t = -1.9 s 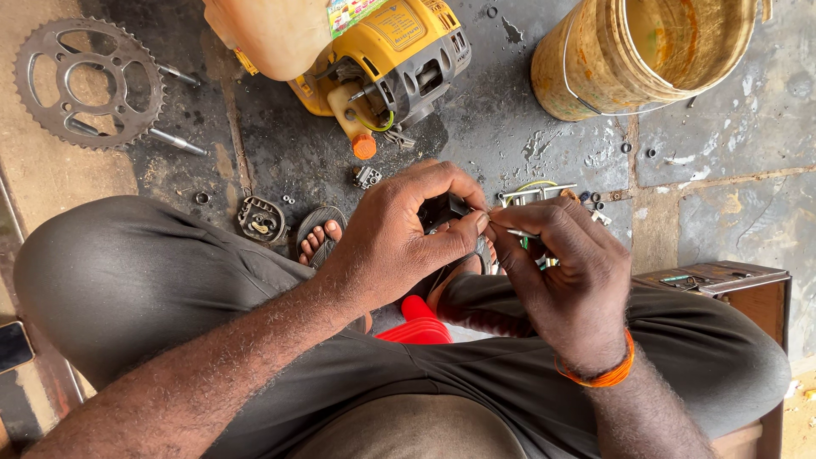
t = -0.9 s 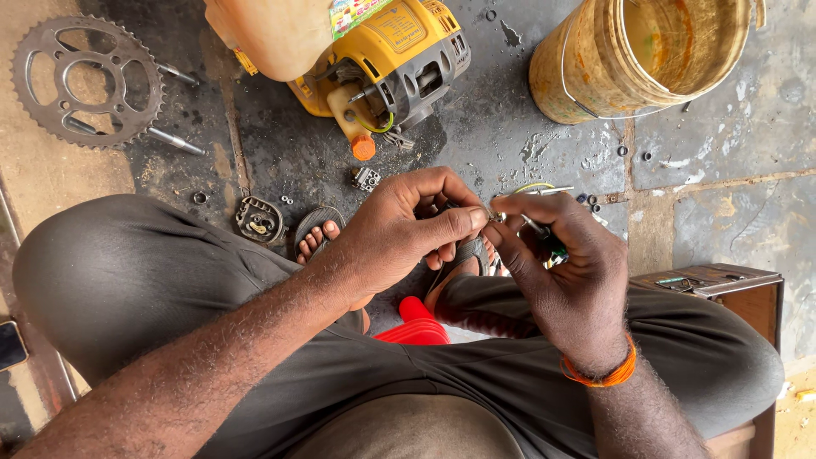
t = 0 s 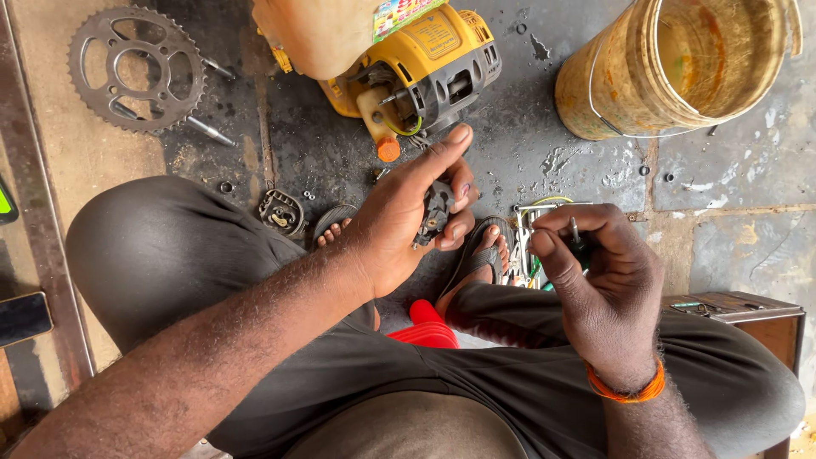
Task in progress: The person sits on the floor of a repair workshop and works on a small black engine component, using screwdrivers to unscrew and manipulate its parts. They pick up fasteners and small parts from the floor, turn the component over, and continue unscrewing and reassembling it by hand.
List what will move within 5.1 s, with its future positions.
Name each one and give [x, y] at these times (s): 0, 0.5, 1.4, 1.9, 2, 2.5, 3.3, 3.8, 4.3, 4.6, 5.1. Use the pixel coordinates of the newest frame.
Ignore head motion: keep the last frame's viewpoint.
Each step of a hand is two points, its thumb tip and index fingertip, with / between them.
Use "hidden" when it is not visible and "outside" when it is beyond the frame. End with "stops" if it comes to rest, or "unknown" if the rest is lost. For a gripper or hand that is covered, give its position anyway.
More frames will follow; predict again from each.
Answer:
small black engine component: [433, 213] [425, 198] [433, 170] [462, 167] [465, 174] [445, 171] [443, 184] [451, 186] [463, 191] [439, 163] [438, 145]
small green screwdriver: [578, 242] [543, 208] [529, 150] [524, 125] [522, 121] [468, 199] [418, 271] stops
long yellow and green screwdriver: hidden hidden hidden hidden hidden hidden hidden [526, 236] [533, 230] [556, 120] [436, 176]
left hand: [453, 132]/[451, 194] [412, 126]/[432, 169] [431, 133]/[444, 141] [454, 155]/[492, 141] [458, 161]/[500, 150] [446, 164]/[463, 155] [451, 183]/[460, 174] [458, 186]/[467, 180] [468, 185]/[475, 194] [435, 140]/[450, 153] [416, 123]/[441, 142]
right hand: [539, 240]/[547, 227] [517, 208]/[520, 205] [432, 205]/[445, 202] [489, 143]/[487, 137] [528, 119]/[520, 118] [464, 209]/[462, 200] [539, 249]/[547, 253] [524, 245]/[538, 239] [520, 227]/[542, 215] [603, 133]/[602, 128] [499, 244]/[490, 229]

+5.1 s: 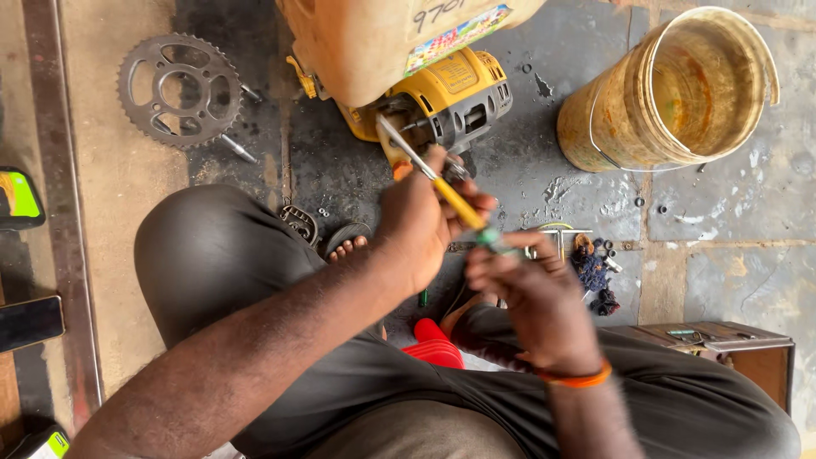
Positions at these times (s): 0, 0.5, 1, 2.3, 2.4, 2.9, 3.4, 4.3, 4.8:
small black engine component: [455, 170] [428, 140] [498, 186] [510, 227] [506, 200] [452, 148] [454, 166] [463, 166] [447, 175]
long yellow and green screwdriver: [453, 198] [423, 223] [488, 235] [456, 255] [469, 259] [541, 269] [502, 265] [497, 271] [487, 269]
left hand: [436, 149]/[458, 167] [407, 116]/[430, 133] [506, 204]/[488, 172] [519, 242]/[513, 197] [520, 219]/[513, 181] [447, 120]/[482, 154] [445, 137]/[461, 168] [444, 151]/[463, 164] [434, 164]/[444, 179]
right hand: [510, 263]/[501, 249] [438, 324]/[442, 309] [536, 277]/[535, 234] [475, 289]/[484, 274] [476, 285]/[487, 267] [581, 323]/[563, 295] [544, 314]/[518, 287] [536, 317]/[497, 301] [501, 322]/[508, 271]

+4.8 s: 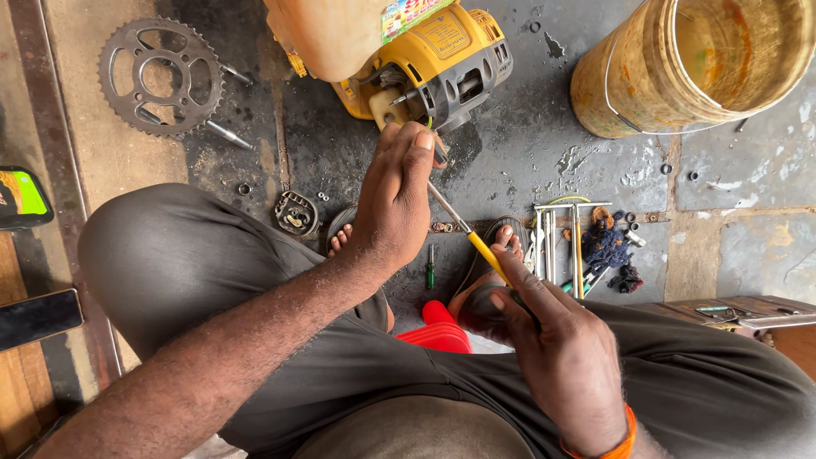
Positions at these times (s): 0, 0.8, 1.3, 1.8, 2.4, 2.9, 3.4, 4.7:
small black engine component: [436, 150] [439, 148] [445, 141] [438, 144] [445, 156] [452, 178] [462, 184] [463, 193]
long yellow and green screwdriver: [483, 250] [495, 244] [522, 228] [513, 215] [528, 213] [538, 218] [542, 225] [573, 203]
left hand: [419, 139]/[434, 155] [422, 134]/[438, 157] [431, 137]/[453, 154] [424, 138]/[447, 156] [432, 153]/[450, 167] [446, 158]/[464, 174] [460, 163]/[480, 179] [464, 180]/[489, 189]
right hand: [500, 305]/[507, 251] [511, 290]/[529, 257] [572, 274]/[561, 245] [556, 253]/[556, 224] [566, 241]/[566, 216] [563, 236]/[576, 220] [567, 238]/[563, 222] [577, 217]/[574, 197]

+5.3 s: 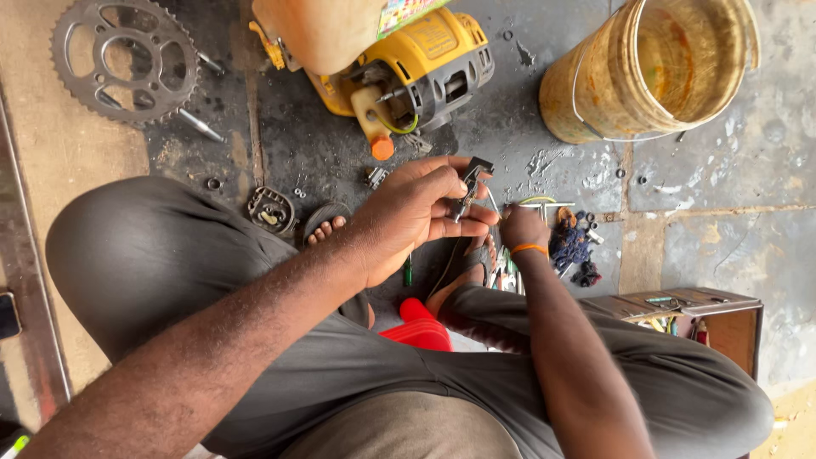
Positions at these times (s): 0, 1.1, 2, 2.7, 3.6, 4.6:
small black engine component: [471, 186] [476, 196] [473, 197] [477, 198] [481, 199] [489, 196]
long yellow and green screwdriver: [498, 213] [503, 181] stops
left hand: [457, 185]/[484, 180] [467, 213]/[493, 179] [467, 215]/[491, 183] [466, 217]/[490, 181] [473, 217]/[497, 183] [472, 214]/[497, 171]
right hand: [495, 206]/[503, 207] [487, 208]/[478, 212] [487, 213]/[475, 213] [492, 209]/[479, 219] [494, 209]/[479, 216] [506, 210]/[496, 211]

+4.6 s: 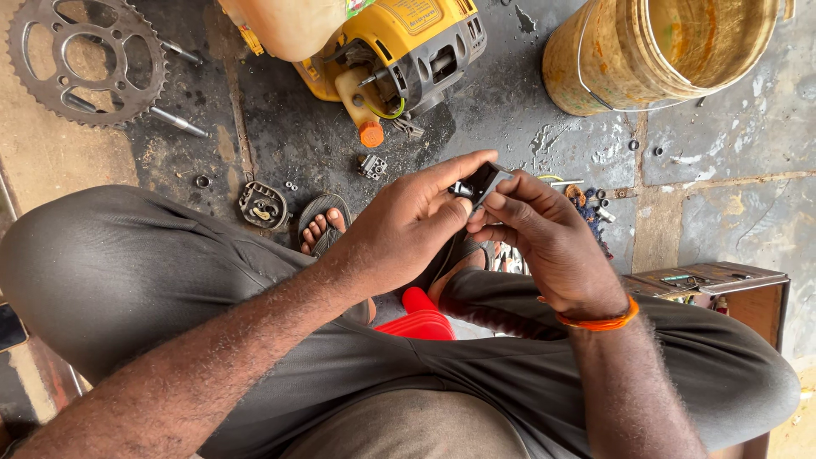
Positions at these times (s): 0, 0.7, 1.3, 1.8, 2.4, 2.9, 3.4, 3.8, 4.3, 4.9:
small black engine component: [482, 185] [474, 180] [479, 197] [471, 199] [479, 186] [480, 182] [473, 180] [479, 190] [481, 193] [480, 197]
left hand: [462, 206]/[489, 157] [446, 176]/[473, 170] [454, 186]/[483, 185] [452, 181]/[479, 190] [450, 170]/[478, 176] [462, 176]/[479, 163] [477, 208]/[477, 152] [473, 215]/[488, 160] [476, 216]/[492, 163] [475, 221]/[492, 167]
right hand: [501, 198]/[491, 199] [486, 208]/[493, 188] [477, 218]/[489, 164] [469, 211]/[481, 165] [512, 197]/[528, 150] [493, 202]/[493, 194] [498, 197]/[481, 204] [498, 202]/[490, 202] [506, 202]/[486, 201] [505, 202]/[489, 206]

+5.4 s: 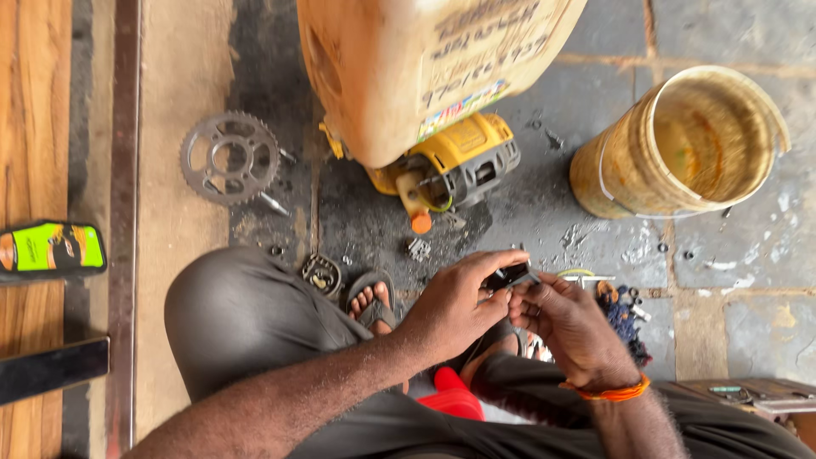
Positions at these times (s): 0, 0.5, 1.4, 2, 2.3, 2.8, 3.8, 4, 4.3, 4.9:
left hand: [505, 295]/[524, 256] [495, 289]/[514, 252] [494, 296]/[505, 253] [495, 298]/[511, 254] stops
right hand: [528, 286]/[517, 287] [517, 280]/[506, 284] [515, 281]/[503, 287] [512, 289]/[505, 289] [518, 284]/[509, 299] [516, 291]/[510, 289] [521, 290]/[512, 292] [519, 285]/[506, 300] [518, 286]/[507, 294] [520, 291]/[511, 286]

